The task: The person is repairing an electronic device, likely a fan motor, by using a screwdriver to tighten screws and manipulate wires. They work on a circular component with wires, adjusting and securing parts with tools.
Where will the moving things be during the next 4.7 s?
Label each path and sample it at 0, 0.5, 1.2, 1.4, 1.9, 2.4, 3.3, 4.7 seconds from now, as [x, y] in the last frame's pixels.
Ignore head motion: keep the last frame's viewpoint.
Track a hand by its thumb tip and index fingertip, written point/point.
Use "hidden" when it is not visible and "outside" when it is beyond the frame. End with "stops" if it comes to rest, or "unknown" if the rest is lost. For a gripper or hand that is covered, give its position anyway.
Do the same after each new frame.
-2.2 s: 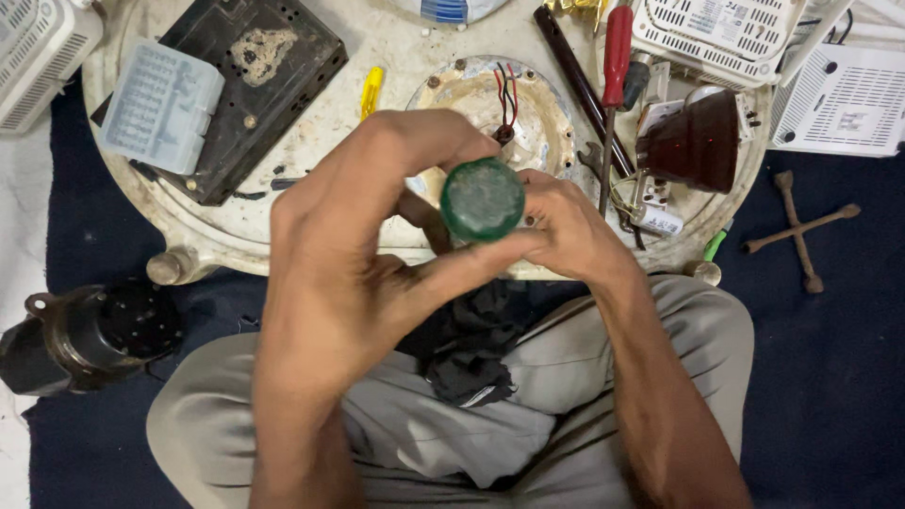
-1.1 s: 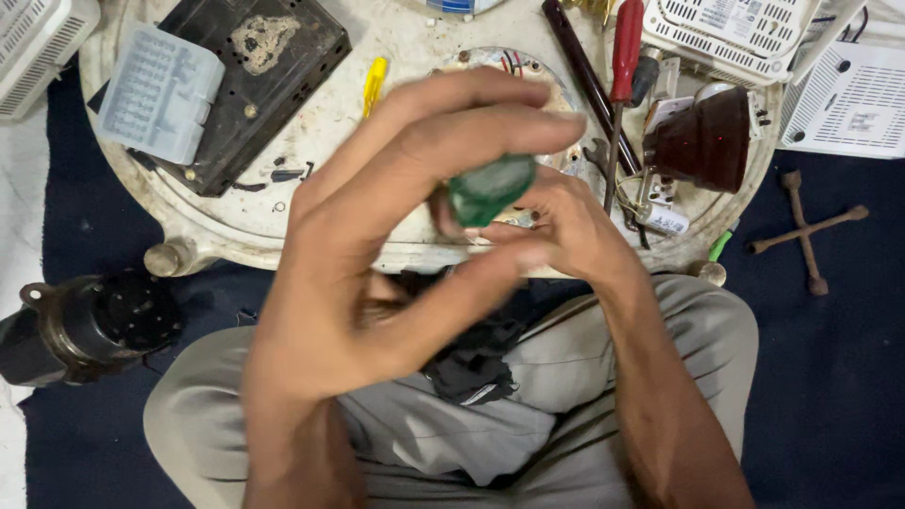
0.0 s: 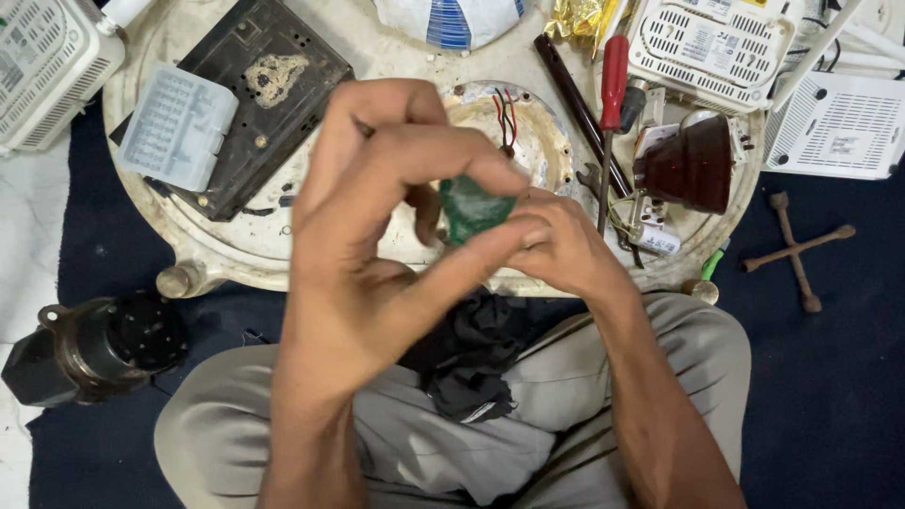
green-handled screwdriver: [475, 208] [490, 180] [481, 198] [495, 191] [505, 178] [479, 183] [469, 179] [485, 181]
left hand: [517, 238]/[500, 161] [506, 223]/[508, 144] [529, 220]/[516, 148] [517, 228]/[521, 136] [524, 225]/[503, 119] [521, 222]/[477, 103] [525, 194]/[464, 82] [540, 222]/[493, 95]

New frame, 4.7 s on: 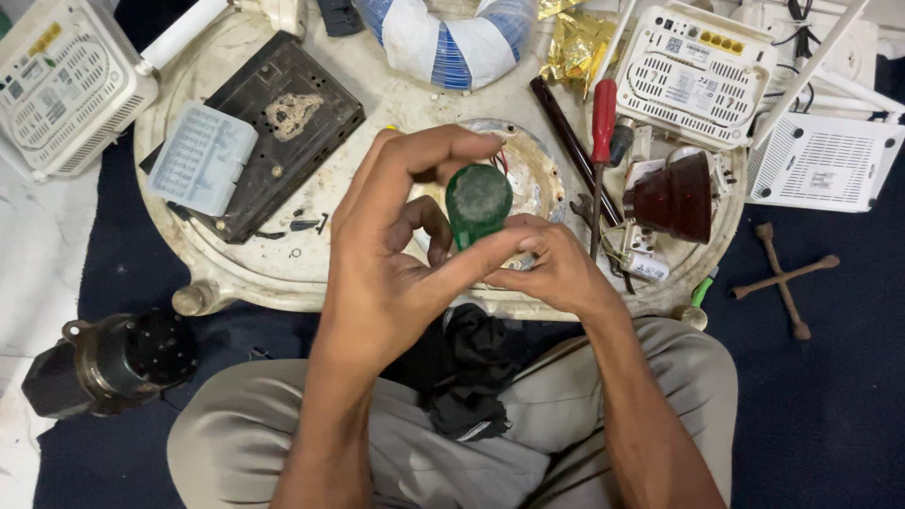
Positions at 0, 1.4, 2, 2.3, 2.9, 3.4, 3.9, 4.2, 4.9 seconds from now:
green-handled screwdriver: [478, 211] [475, 176] [636, 183] [619, 184] [611, 182] [615, 175] [657, 185] [584, 205] [526, 198]
left hand: [521, 244]/[479, 139] [479, 280]/[471, 243] [538, 273]/[533, 253] [548, 280]/[545, 268] [471, 245]/[472, 231] [482, 264]/[472, 243] [502, 267]/[491, 255] [539, 283]/[539, 215] [523, 256]/[513, 194]
right hand: [486, 280]/[488, 251] [493, 253]/[480, 244] [595, 262]/[581, 253] [588, 247]/[571, 241] [590, 244]/[573, 237] [587, 239]/[568, 230] [593, 254]/[577, 232] [529, 262]/[517, 241] [499, 260]/[491, 244]

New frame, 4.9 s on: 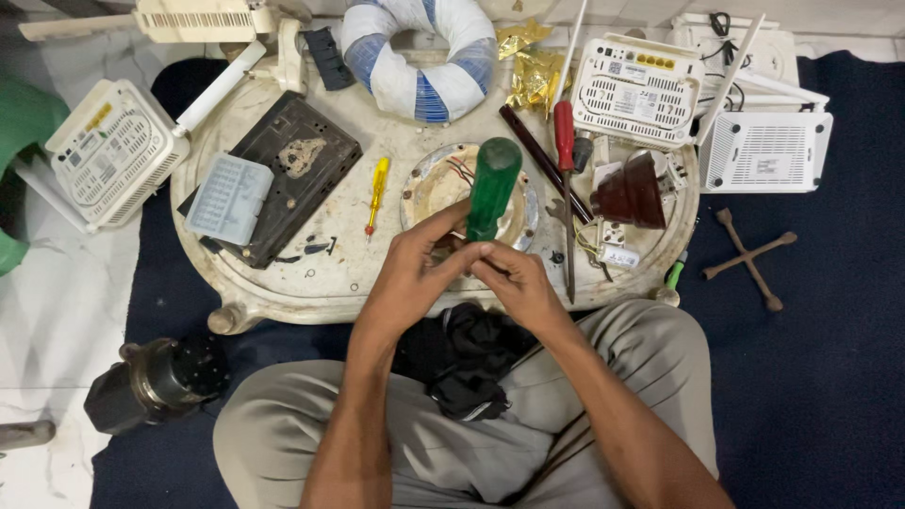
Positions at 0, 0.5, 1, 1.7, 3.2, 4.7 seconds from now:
green-handled screwdriver: [486, 209] [487, 241] [487, 248] [491, 251] [453, 243] [482, 248]
left hand: [482, 251]/[472, 205] [479, 275]/[476, 234] [485, 278]/[479, 229] [507, 284]/[502, 216] [491, 265]/[450, 181] [509, 258]/[473, 189]
right hand: [474, 266]/[466, 255] [478, 281]/[482, 278] [486, 283]/[488, 280] [485, 290]/[470, 271] [466, 283]/[483, 196] [465, 271]/[505, 189]

